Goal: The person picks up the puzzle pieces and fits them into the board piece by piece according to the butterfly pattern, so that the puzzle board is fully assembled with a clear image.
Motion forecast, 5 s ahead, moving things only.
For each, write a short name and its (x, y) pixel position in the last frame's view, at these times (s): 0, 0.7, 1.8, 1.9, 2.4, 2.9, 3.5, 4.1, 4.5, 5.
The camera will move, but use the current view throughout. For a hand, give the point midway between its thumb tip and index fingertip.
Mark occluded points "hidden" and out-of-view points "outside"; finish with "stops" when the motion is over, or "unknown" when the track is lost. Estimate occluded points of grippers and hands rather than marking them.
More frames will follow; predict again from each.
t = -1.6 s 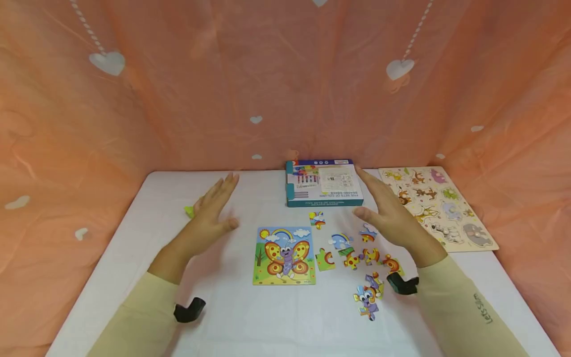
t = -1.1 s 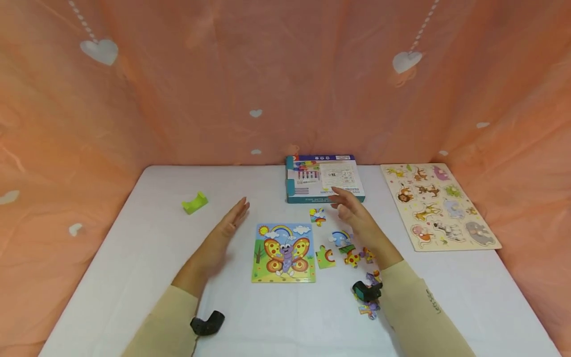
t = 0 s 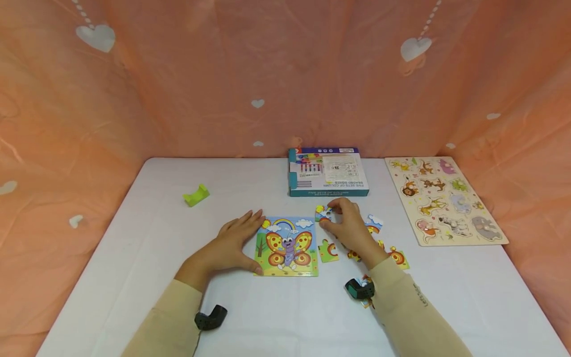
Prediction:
sun puzzle piece: (324, 212) (320, 205) (274, 227) stops
right hand: (322, 213) (316, 207) (279, 239) (278, 244) (265, 247) (265, 237) (308, 207) (360, 193) (353, 204) (333, 230)

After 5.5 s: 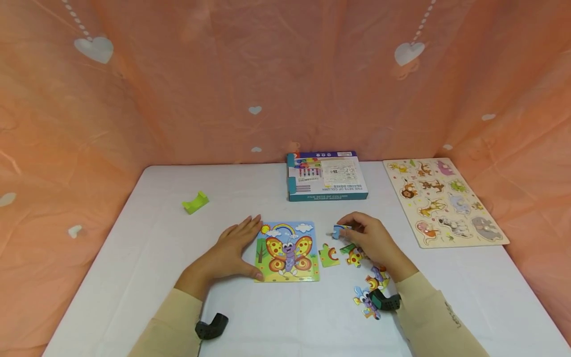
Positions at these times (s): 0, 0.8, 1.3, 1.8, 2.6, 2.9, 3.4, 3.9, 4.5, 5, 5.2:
rainbow puzzle piece: (339, 232) (320, 230) (289, 230) stops
right hand: (336, 229) (316, 228) (291, 224) (286, 225) (278, 251) (278, 253) (283, 233) (330, 209) (386, 194) (376, 205) (365, 215)

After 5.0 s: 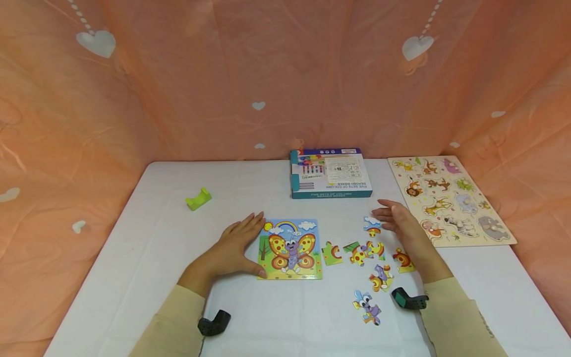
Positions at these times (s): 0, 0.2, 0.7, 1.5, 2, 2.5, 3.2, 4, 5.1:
cloud and wingtip puzzle piece: (372, 226) (372, 226) (377, 223) (370, 227) (356, 229) (338, 231) (308, 230) stops
right hand: (380, 203) (369, 213) (370, 220) (367, 220) (357, 222) (338, 225) (306, 225) (299, 237) (332, 216)

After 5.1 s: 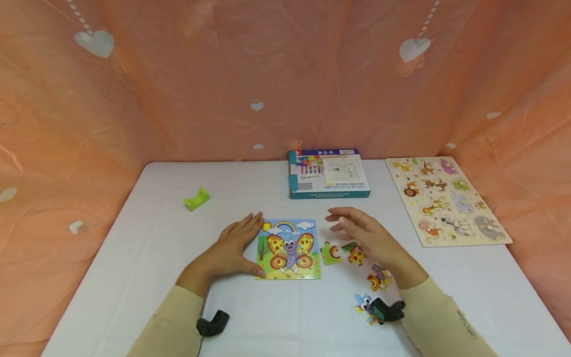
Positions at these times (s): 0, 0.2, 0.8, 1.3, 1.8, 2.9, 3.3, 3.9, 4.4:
green grass corner puzzle piece: (331, 254) (331, 254) (330, 253) (333, 252) (332, 246) (274, 262) (271, 266) stops
right hand: (331, 216) (340, 218) (328, 245) (328, 250) (328, 239) (273, 253) (267, 257) (268, 260) (265, 268)

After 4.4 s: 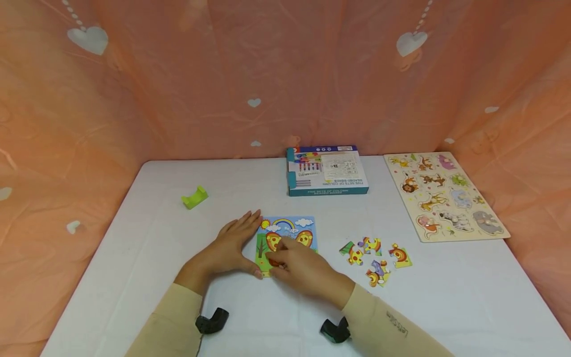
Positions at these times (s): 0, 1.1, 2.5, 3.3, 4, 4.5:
tree and yellow wing puzzle piece: (352, 253) (352, 253) (353, 251) (358, 249) (343, 240) (323, 237)
right hand: (264, 265) (340, 221) (344, 256) (345, 253) (333, 245) (323, 240)

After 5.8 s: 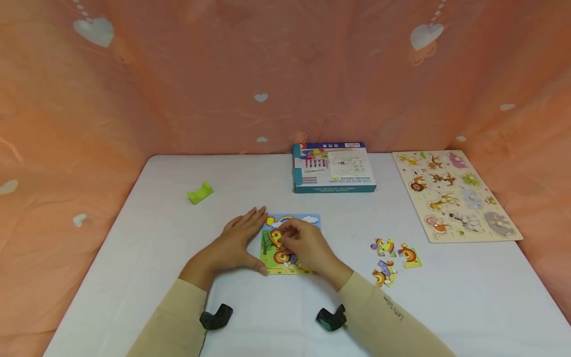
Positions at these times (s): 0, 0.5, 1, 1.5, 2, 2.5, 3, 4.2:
right hand: (276, 236) (269, 251) (268, 262) (266, 263) (283, 250) (330, 238) (386, 211) (353, 295)

